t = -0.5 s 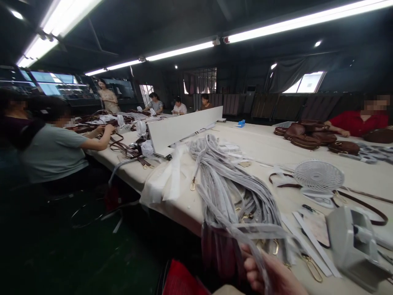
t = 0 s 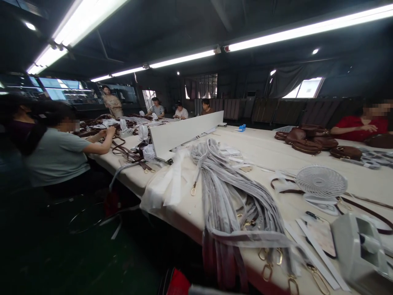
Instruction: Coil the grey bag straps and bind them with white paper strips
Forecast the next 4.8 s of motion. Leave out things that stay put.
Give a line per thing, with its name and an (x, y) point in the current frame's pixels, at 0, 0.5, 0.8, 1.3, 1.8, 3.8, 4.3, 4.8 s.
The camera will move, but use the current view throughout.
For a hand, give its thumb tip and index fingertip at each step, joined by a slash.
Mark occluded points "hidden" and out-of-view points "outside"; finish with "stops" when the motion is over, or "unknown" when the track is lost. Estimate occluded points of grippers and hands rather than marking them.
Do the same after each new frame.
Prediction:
grey bag strap with gold clasps: (246, 292) outside outside outside outside hidden hidden (220, 261)

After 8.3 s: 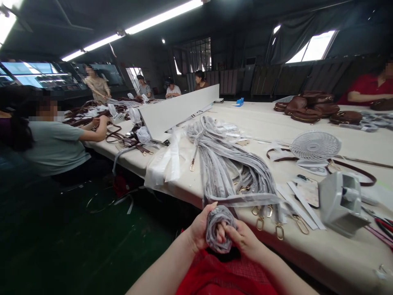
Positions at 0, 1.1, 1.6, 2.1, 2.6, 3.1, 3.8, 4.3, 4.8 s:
grey bag strap with gold clasps: (220, 229) hidden hidden hidden (228, 278) (225, 276) (228, 284) (229, 282) (223, 278)
white paper strip: (306, 205) (306, 205) (297, 188) (255, 211) (239, 265) (231, 263) (233, 258) (234, 248) (225, 244)
right hand: (225, 226)/(222, 238) (295, 206)/(293, 204) (303, 202)/(302, 200) (282, 225)/(271, 217) (266, 280)/outside (253, 277)/outside (239, 260)/(234, 260) (220, 243)/(226, 257) (227, 254)/(237, 262)

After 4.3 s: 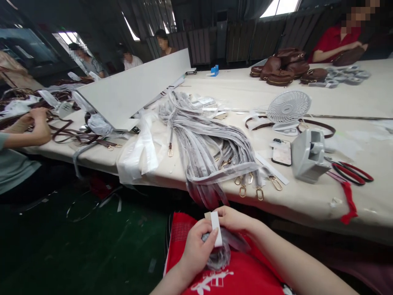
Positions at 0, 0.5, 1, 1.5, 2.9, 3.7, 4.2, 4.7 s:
grey bag strap with gold clasps: (219, 251) (213, 249) (215, 247) (219, 250) (217, 246) (242, 217) (239, 212) (236, 207)
white paper strip: (216, 229) (203, 224) (208, 221) (214, 224) (214, 228) (244, 207) (240, 205) (237, 204)
left hand: (217, 229)/(217, 239) (206, 223)/(207, 231) (209, 221)/(212, 226) (213, 223)/(215, 232) (226, 230)/(225, 229) (250, 203)/(247, 198) unknown
right hand: (207, 220)/(215, 229) (214, 228)/(224, 231) (216, 224)/(217, 228) (209, 219)/(215, 225) (224, 226)/(222, 231) (260, 229)/(244, 201) (321, 156)/(314, 163) (290, 186)/(283, 192)

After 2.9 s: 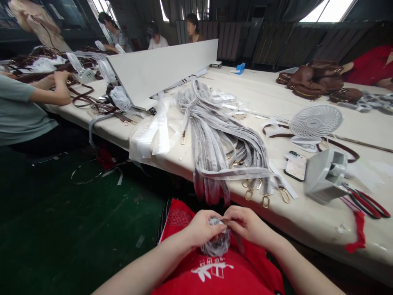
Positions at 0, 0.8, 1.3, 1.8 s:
grey bag strap with gold clasps: (216, 239) (249, 218) (246, 212) (243, 207)
white paper strip: (216, 221) (252, 209) (248, 206) (244, 204)
left hand: (228, 227)/(226, 225) (261, 207)/(255, 201) unknown
right hand: (227, 222)/(223, 226) (263, 234)/(254, 203) (342, 178)/(330, 183) (304, 200)/(292, 204)

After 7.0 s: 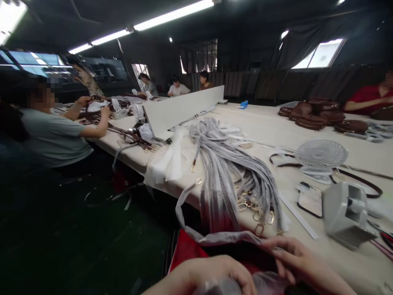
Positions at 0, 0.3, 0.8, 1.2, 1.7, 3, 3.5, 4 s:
grey bag strap with gold clasps: (230, 239) (228, 291) (245, 268) (242, 283) (249, 263) (243, 250) (248, 247) (251, 245)
right hand: (274, 257)/(266, 257) (264, 258)/(263, 258) (262, 254)/(261, 257) (250, 288)/outside (265, 268)/(283, 293) (254, 285)/outside unknown

